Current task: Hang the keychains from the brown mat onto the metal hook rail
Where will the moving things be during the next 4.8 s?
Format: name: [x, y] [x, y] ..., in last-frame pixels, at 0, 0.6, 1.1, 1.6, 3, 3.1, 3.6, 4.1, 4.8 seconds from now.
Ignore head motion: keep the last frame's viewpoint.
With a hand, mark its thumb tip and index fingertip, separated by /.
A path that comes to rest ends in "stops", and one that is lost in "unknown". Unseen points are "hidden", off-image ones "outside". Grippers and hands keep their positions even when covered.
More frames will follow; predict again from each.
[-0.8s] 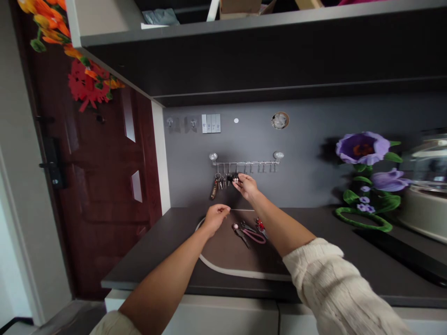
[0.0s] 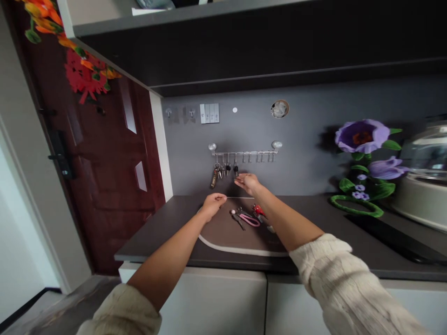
pink loop strap keychain: [244, 218] [244, 218] [241, 219] [242, 216] [242, 203] [243, 201] [254, 181] [246, 173] [246, 175]
left hand: [227, 199]/[227, 199] [231, 206]/[232, 208] [232, 209]/[233, 210] [232, 200]/[233, 201] [235, 188]/[234, 187] [236, 186]/[235, 185] [233, 186]/[235, 191] [233, 192]/[235, 195] [233, 192]/[234, 195]
right hand: [239, 177]/[240, 175] [239, 202]/[238, 201] [239, 210]/[236, 210] [239, 206]/[236, 205] [240, 191]/[240, 193] [242, 190]/[241, 191] [252, 170]/[252, 171] [247, 164]/[247, 164] [247, 169]/[247, 168]

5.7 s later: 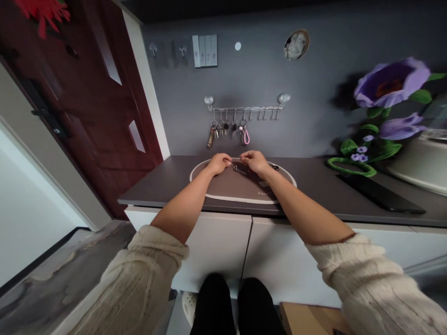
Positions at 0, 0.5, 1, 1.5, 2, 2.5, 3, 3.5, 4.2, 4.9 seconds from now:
small silver keys on a ring: [238, 169] [237, 169] [236, 165] [235, 160] [238, 156] [241, 152] [253, 134] [254, 126] stops
left hand: [231, 164]/[233, 162] [233, 166]/[235, 167] [234, 161]/[234, 163] [234, 154]/[235, 156] [237, 151]/[236, 153] [238, 150]/[239, 151] [237, 155]/[239, 159] [240, 156]/[241, 160] [240, 156]/[241, 160] [244, 163]/[244, 164]
right hand: [241, 159]/[240, 158] [241, 168]/[237, 168] [242, 167]/[237, 165] [238, 160]/[236, 156] [239, 154]/[238, 154] [244, 149]/[243, 151] [255, 130]/[255, 133] [257, 120]/[256, 120] unknown

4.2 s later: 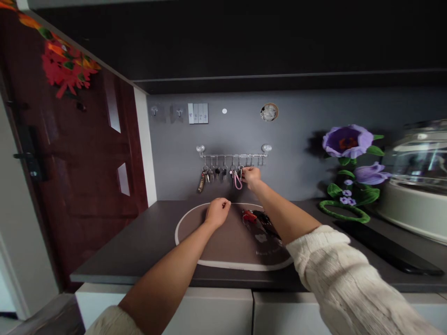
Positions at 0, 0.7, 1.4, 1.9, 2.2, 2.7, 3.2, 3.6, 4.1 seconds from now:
left hand: [230, 202]/[231, 206] [235, 210]/[235, 211] [242, 217]/[243, 216] [241, 215]/[242, 217] [240, 212]/[242, 214] [239, 206]/[241, 207] [239, 200]/[240, 200] [241, 198]/[242, 199] [243, 199]/[242, 198]

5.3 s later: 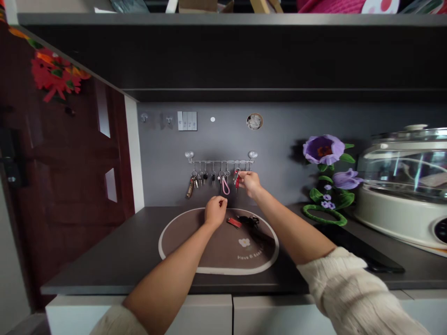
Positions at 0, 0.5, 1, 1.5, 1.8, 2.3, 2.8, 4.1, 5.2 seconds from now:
black keys with metal tag: [244, 220] [244, 220] [244, 220] [244, 220] [244, 220] [244, 220] [239, 219] [239, 213] [236, 207]
left hand: [225, 200]/[227, 203] [225, 200]/[227, 203] [224, 200]/[226, 203] [225, 202]/[227, 205] [229, 205]/[230, 207] [228, 210]/[230, 211] [226, 208]/[228, 209] [234, 202]/[235, 200] [233, 198]/[233, 195]

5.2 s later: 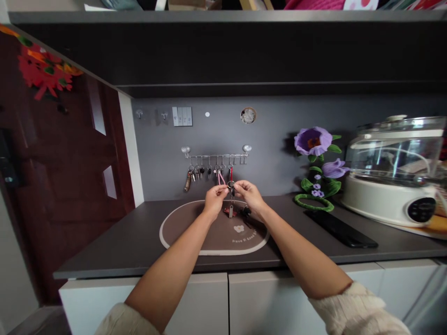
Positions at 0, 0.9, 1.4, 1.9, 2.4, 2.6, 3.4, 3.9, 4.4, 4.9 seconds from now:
black keys with metal tag: [230, 196] [236, 176] stops
left hand: [228, 189]/[228, 186] [226, 194]/[228, 195] [224, 193]/[227, 194] [225, 194]/[228, 195] [228, 196]/[230, 195] [229, 198]/[230, 196] [233, 205]/[235, 203] [233, 203]/[236, 203] [240, 202]/[239, 201] [240, 203]/[241, 201]
right hand: [235, 185]/[234, 186] [238, 164]/[238, 164] [238, 168]/[238, 166] [237, 170]/[237, 169] [242, 179]/[241, 177] [241, 184]/[240, 182] [246, 208]/[244, 206] [242, 203]/[243, 204] [242, 194]/[243, 195] [243, 192]/[243, 194]

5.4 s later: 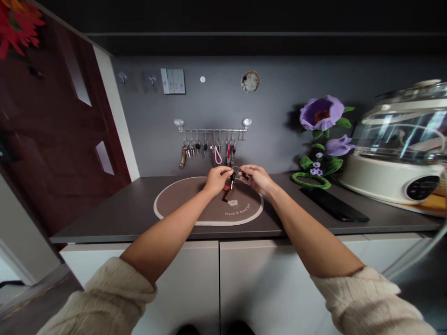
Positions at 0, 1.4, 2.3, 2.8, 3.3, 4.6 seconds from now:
brown strap keychain with black keys: [231, 182] [243, 165] [240, 149] [239, 152] hidden [238, 154]
left hand: [233, 172]/[234, 171] [227, 167]/[229, 169] [224, 169]/[226, 171] [221, 169]/[224, 171] [218, 170]/[221, 171] [223, 182]/[221, 185]
right hand: [242, 169]/[241, 169] [244, 153]/[244, 156] [243, 138]/[242, 138] [240, 142]/[241, 143] unknown

